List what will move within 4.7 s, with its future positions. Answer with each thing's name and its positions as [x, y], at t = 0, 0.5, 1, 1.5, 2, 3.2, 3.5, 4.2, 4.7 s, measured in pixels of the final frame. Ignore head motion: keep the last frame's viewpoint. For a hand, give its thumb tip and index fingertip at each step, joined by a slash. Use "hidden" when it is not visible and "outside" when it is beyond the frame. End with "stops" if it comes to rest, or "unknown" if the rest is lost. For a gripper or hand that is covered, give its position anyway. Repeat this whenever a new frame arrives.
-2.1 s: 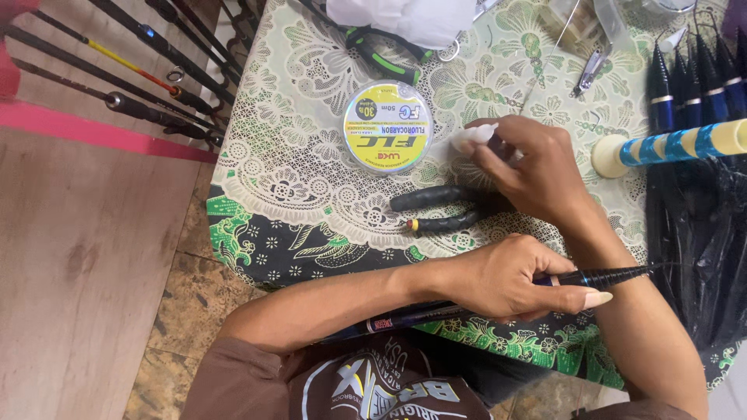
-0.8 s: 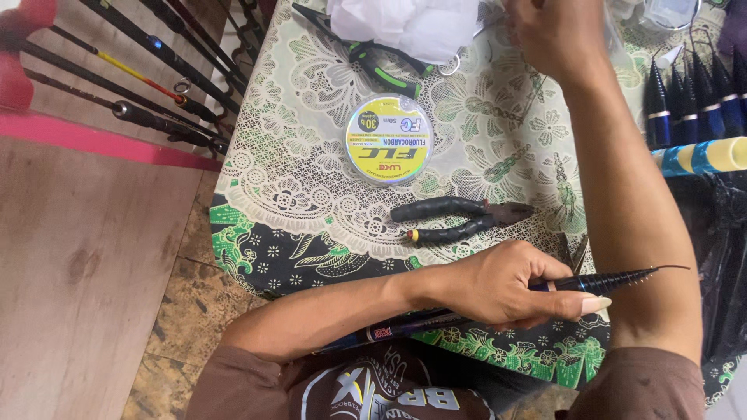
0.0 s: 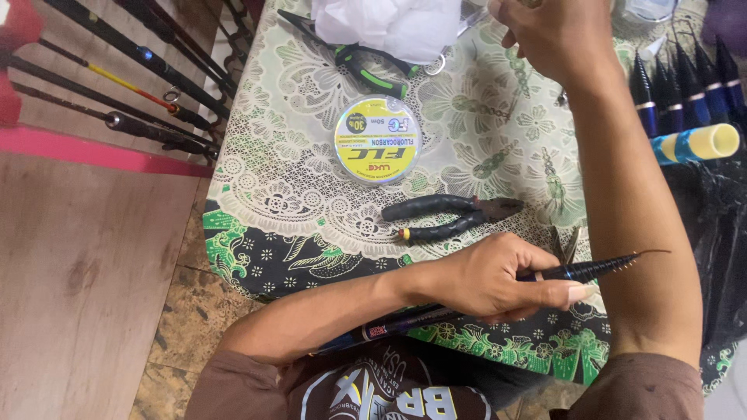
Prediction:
dark blue telescopic fishing rod: [525, 279] [522, 262] [524, 252] [524, 246] [534, 251] [543, 255] [546, 258] [544, 271] [539, 271]
left hand: [579, 296]/[542, 314] [581, 276]/[575, 295] [576, 250]/[573, 277] [578, 260]/[559, 270] [585, 264]/[557, 244] [592, 267]/[592, 251] [596, 275]/[586, 256] [604, 284]/[557, 295] [601, 280]/[542, 293]
right hand: [504, 3]/[507, 26] [666, 164]/[630, 139] [610, 273]/[580, 216] [603, 258]/[593, 256] [607, 259]/[597, 260] [617, 267]/[609, 271] [624, 281]/[616, 282] [610, 277]/[603, 284] [604, 275]/[596, 279]

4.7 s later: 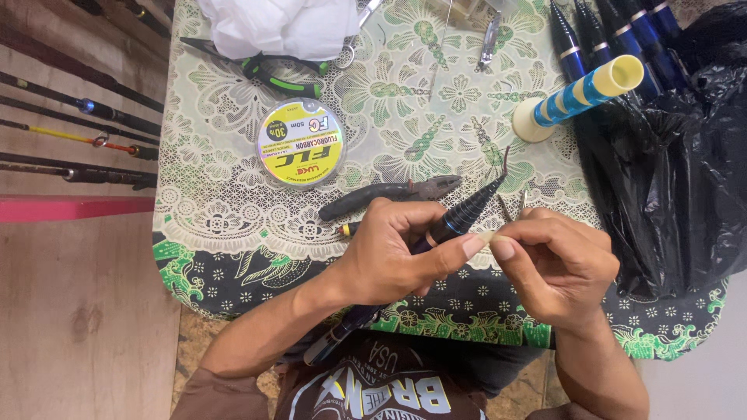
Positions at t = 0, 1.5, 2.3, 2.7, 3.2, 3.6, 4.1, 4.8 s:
long thin metal needle: [440, 47] [440, 47] [440, 47] [440, 47] [440, 47] [440, 47] [441, 20] [359, 155]
left hand: [479, 243]/[431, 267] [467, 238]/[443, 239] [461, 235]/[442, 237] [460, 234]/[439, 236] [463, 235]/[437, 239] [470, 239]/[433, 251] [463, 237]/[433, 249] [461, 235]/[433, 247]
right hand: [497, 237]/[497, 242] [487, 244]/[473, 230] [486, 243]/[470, 231] [482, 239]/[468, 228] [490, 239]/[476, 224] [582, 135]/[552, 137] [430, 48]/[464, 50] [378, 153]/[379, 152]

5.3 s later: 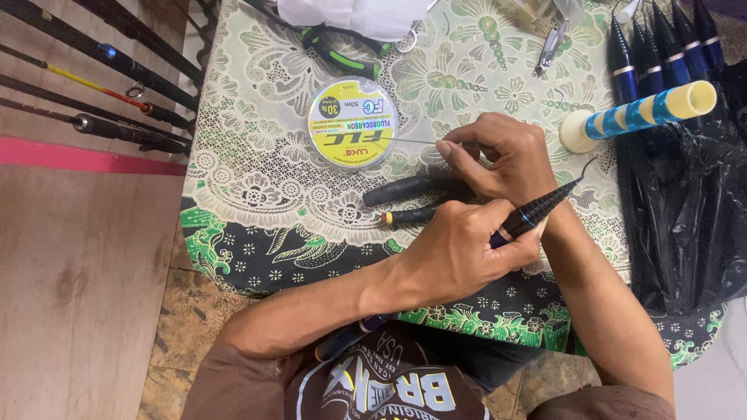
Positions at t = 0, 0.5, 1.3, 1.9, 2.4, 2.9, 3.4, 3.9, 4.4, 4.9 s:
long thin metal needle: [430, 142] [430, 143] [637, 195] [591, 269] [582, 260] [584, 262] [550, 185] [520, 119] [494, 61] [486, 67]
small clear box with amber contents: [525, 13] [525, 13] [525, 13] [525, 13] [525, 13] [525, 13] [525, 13] [525, 13] [525, 13] outside
left hand: [541, 233]/[504, 237] [542, 232]/[504, 239] [546, 233]/[506, 248] [539, 233]/[500, 246] [535, 229]/[497, 242] [537, 231]/[495, 243] [546, 225]/[504, 238] [549, 238]/[499, 254] stops
right hand: [442, 143]/[442, 141] [439, 143]/[439, 142] [658, 214]/[654, 219] [618, 292]/[621, 289] [612, 281]/[612, 281] [613, 281]/[619, 280] [663, 267]/[654, 281] [609, 128]/[602, 145] [494, 53]/[500, 69] outside/[550, 4]

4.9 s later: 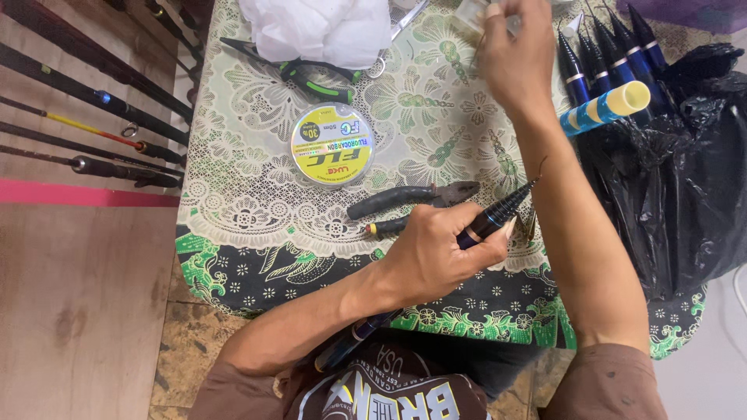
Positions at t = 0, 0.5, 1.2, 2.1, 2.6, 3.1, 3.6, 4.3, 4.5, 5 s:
dark blue telescopic fishing rod: [465, 240] [464, 239] [465, 241] [458, 233] [464, 228] [466, 230] [468, 231] [484, 231] stops
small clear box with amber contents: [474, 15] [467, 10] [437, 56] stops
clear plastic box with orange label: [511, 20] [513, 11] [517, 34] stops
left hand: [505, 231]/[471, 246] [505, 231]/[471, 246] [506, 231]/[470, 248] [504, 222]/[480, 242] [513, 218]/[495, 242] [517, 234]/[505, 233] [514, 231]/[493, 219] [524, 234]/[516, 226] [525, 223]/[528, 220] [526, 236]/[532, 225]
right hand: [497, 7]/[495, 27] [470, 20]/[474, 29] [458, 61]/[463, 75] [483, 112]/[469, 133] [530, 220]/[507, 210] [527, 219]/[514, 221] [540, 223]/[531, 223] [551, 224]/[541, 226] stops

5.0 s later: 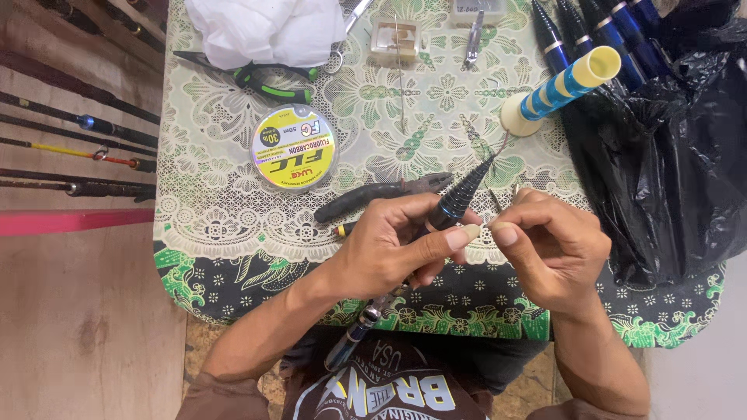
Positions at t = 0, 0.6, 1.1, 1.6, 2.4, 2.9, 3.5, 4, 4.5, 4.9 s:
dark blue telescopic fishing rod: [420, 237] [419, 237] [422, 237] [421, 239] [412, 239] [412, 240] [375, 252] [367, 255] [370, 268] [368, 269]
long thin metal needle: [399, 75] [399, 75] [399, 75] [399, 75] [399, 75] [399, 75] [396, 80] [395, 83] [361, 158] [356, 164]
left hand: [463, 237]/[475, 224] [460, 238]/[468, 212] [460, 238]/[456, 245] [458, 241]/[451, 256] [453, 229]/[437, 259] [456, 224]/[436, 250] [415, 237]/[369, 260] [403, 239]/[362, 264] [400, 255]/[387, 273] [397, 254]/[386, 271]
right hand: [495, 225]/[491, 227] [493, 222]/[490, 227] [494, 223]/[492, 228] [491, 223]/[489, 228] [484, 225]/[481, 230] [513, 196]/[472, 203] [398, 75]/[415, 86] [384, 90]/[397, 104] [365, 161]/[367, 162] [360, 168]/[362, 171]

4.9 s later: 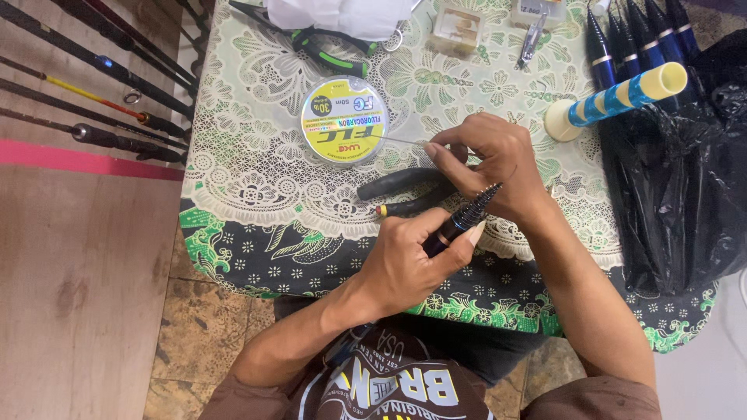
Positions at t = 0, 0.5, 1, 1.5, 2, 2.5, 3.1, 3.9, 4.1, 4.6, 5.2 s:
dark blue telescopic fishing rod: [433, 245] [428, 245] [440, 252] [453, 251] [453, 251] [454, 251] [451, 251] [431, 262] [430, 262] [436, 250] [484, 218]
long thin metal needle: [418, 142] [442, 141] [636, 215] [547, 278] [534, 270] [535, 270] [548, 278] [470, 83] [455, 76] [459, 71] [459, 71]
left hand: [470, 232]/[449, 249] [466, 234]/[444, 249] [485, 239]/[446, 249] [497, 236]/[457, 246] [492, 237]/[455, 245] [492, 241]/[454, 246] [494, 241]/[453, 245] [473, 261]/[439, 259] [473, 258]/[426, 268] [486, 240]/[433, 256] [562, 151]/[540, 190]
right hand: [430, 145]/[432, 148] [453, 140]/[454, 141] [659, 227]/[659, 233] [572, 298]/[584, 294] [564, 292]/[573, 288] [568, 293]/[575, 288] [573, 295]/[581, 288] [472, 61]/[467, 78] [458, 77]/[447, 94] [484, 74]/[478, 119] [574, 163]/[547, 159]

